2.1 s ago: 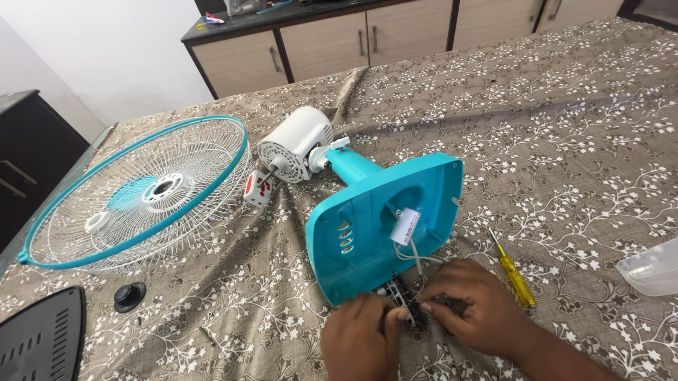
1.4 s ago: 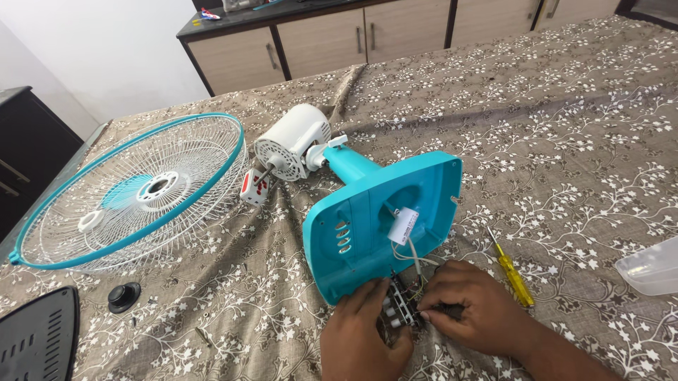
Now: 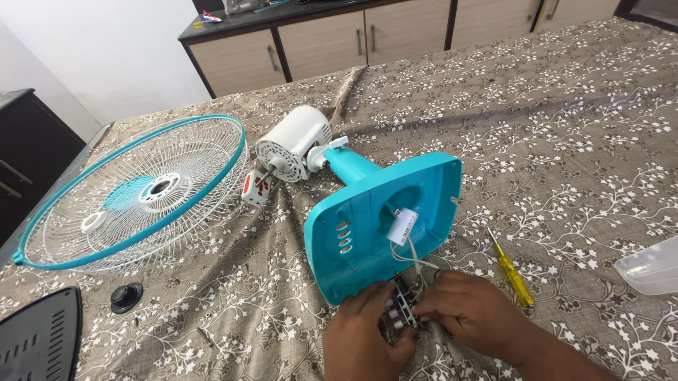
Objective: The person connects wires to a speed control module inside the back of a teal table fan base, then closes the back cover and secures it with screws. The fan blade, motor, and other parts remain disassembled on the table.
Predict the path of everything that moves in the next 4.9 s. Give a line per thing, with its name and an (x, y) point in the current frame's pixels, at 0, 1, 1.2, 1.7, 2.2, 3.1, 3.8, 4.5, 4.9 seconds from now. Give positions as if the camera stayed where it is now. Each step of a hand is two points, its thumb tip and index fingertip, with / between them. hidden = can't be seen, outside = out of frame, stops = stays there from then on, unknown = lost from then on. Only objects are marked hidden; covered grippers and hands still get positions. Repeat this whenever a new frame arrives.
black speed switch module: (403, 308) (399, 308) (401, 305) (391, 296) (388, 274) (362, 234) (359, 233) (357, 234) (355, 237)
left hand: (403, 333)/(389, 284) (405, 334)/(387, 283) (406, 336)/(385, 281) (389, 332)/(377, 287) (377, 323)/(353, 273) (364, 254)/(323, 211) (357, 244)/(336, 230) (356, 242)/(332, 235) (358, 243)/(332, 239)
right hand: (430, 316)/(421, 313) (431, 310)/(427, 308) (427, 310)/(455, 284) (426, 298)/(420, 301) (399, 296)/(393, 276) (372, 262)/(372, 244) (365, 260)/(366, 246) (361, 280)/(365, 252) (370, 294)/(375, 265)

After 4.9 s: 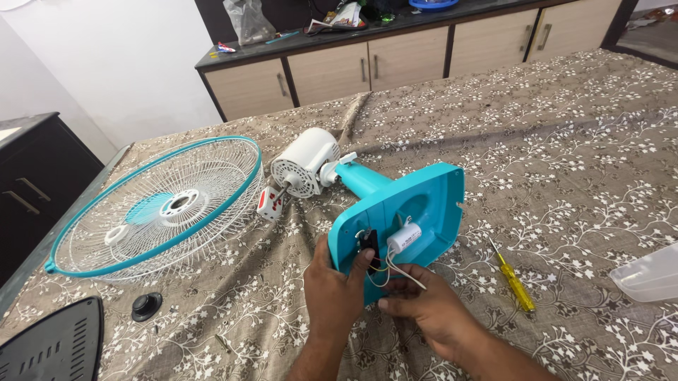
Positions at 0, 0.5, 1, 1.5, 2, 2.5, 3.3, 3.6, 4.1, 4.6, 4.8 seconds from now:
left hand: (374, 249)/(348, 247) (375, 250)/(351, 242) (374, 250)/(349, 242) (372, 251)/(347, 236) (358, 280)/(316, 239) (187, 338)/(180, 340) (162, 372)/(151, 364) (163, 321)/(164, 321) (180, 289)/(180, 287) (190, 294)/(183, 288) (192, 290)/(189, 290)
right hand: (383, 300)/(386, 274) (396, 291)/(396, 288) (394, 285)/(403, 269) (388, 292)/(398, 277) (403, 266)/(402, 266) (356, 377)/(364, 353) outside/(257, 346) (285, 374)/(264, 343) (286, 367)/(270, 345) stops

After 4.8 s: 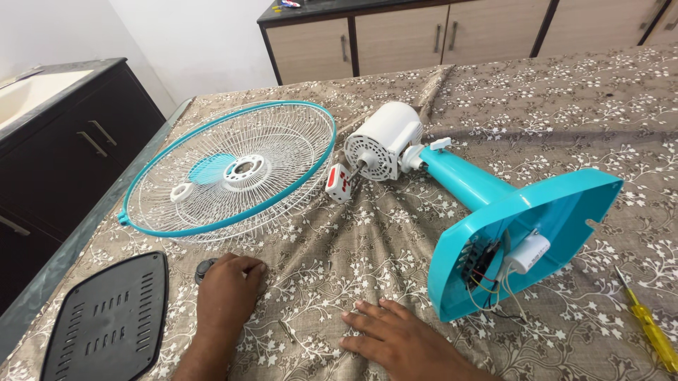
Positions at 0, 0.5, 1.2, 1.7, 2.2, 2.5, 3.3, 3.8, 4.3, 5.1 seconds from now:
teal table fan body: (517, 228) (517, 228) (517, 228) (517, 214) (511, 213) (509, 211) (509, 213) (506, 226) stops
black speed switch module: (480, 262) (480, 262) (480, 262) (474, 250) (468, 249) (467, 248) (467, 251) stops
yellow screwdriver: (648, 323) (648, 323) (648, 323) (648, 323) (648, 323) (648, 323) (648, 323) (646, 311) (645, 299) (563, 303)
left hand: (263, 267)/(259, 266) (326, 324)/(324, 318) (450, 300)/(396, 256) (508, 260)/(453, 205) (500, 263)/(448, 221) (495, 263)/(446, 224) (492, 265)/(448, 230) (499, 265)/(442, 225) (503, 273)/(443, 233) (499, 271)/(444, 233)
right hand: (361, 374)/(343, 340) (361, 373)/(348, 325) (506, 307)/(504, 295) (515, 260)/(514, 247) (503, 252)/(501, 243) (496, 249)/(502, 246) (487, 244)/(485, 246) (557, 261)/(561, 260) (655, 322)/(663, 320) (563, 321)/(548, 278)

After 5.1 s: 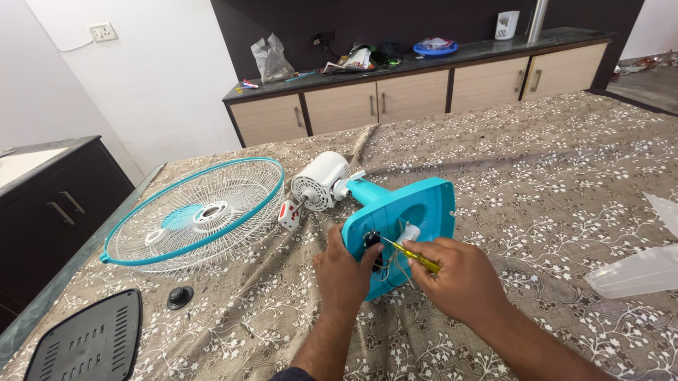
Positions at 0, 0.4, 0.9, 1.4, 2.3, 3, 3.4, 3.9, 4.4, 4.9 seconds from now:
yellow screwdriver: (417, 257) (400, 245) (417, 251) (410, 248) (415, 252) (400, 248) (405, 254) (407, 257) (393, 247) (403, 253)
right hand: (412, 264)/(404, 241) (408, 261)/(404, 242) (404, 251)/(421, 257) (404, 255)/(413, 250) (411, 259)/(421, 256) (400, 255)/(411, 257) (394, 256)/(407, 248) (399, 243)/(400, 257) (394, 252)/(410, 256) (394, 257)/(401, 258)

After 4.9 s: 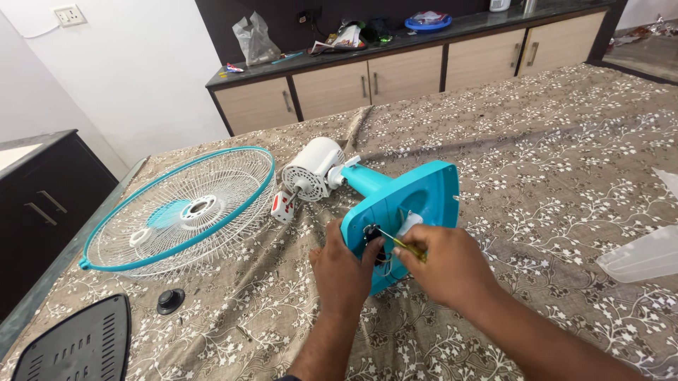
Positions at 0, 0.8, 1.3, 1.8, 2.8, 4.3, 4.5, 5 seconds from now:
yellow screwdriver: (408, 248) (404, 244) (394, 247) (415, 265) (338, 344) (192, 322) stops
black vented base cover: (75, 348) (75, 348) (75, 348) (75, 348) (75, 348) (67, 360) (60, 371) (66, 379)
left hand: (382, 241)/(348, 224) (384, 242)/(350, 225) (381, 241)/(347, 223) (380, 240)/(347, 224) (315, 354)/(317, 352) (146, 380)/(118, 374) outside outside
right hand: (398, 252)/(405, 251) (402, 248)/(408, 253) (389, 252)/(393, 253) (404, 239)/(398, 248) (334, 346)/(319, 327) (335, 359)/(319, 322) (332, 362)/(320, 323) (329, 365)/(318, 320)

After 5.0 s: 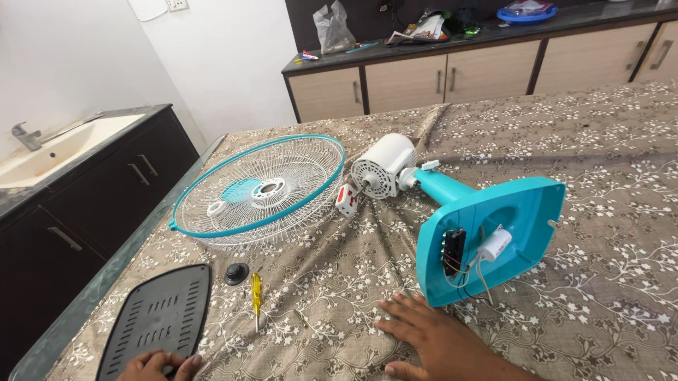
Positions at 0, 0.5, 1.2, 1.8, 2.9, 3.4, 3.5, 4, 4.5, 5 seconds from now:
black vented base cover: (156, 321) (159, 330) (158, 348) (421, 377) (536, 197) (554, 178) (565, 180) (619, 249) (477, 246) (543, 263)
left hand: (196, 359)/(178, 365) (193, 372)/(177, 375) (118, 380)/outside (242, 303)/(255, 306) (440, 242)/(409, 214) (458, 242)/(430, 211) (464, 260)/(445, 232) (499, 326)/(485, 290) (452, 315)/(443, 298) (433, 304)/(419, 291)
right hand: (388, 368)/(378, 320) (387, 369)/(375, 318) (389, 374)/(381, 325) outside/(494, 359) (524, 235)/(542, 213) (526, 237)/(558, 217) (534, 232)/(562, 212) (584, 243)/(617, 200) (521, 306)/(503, 287) (547, 261)/(553, 219)

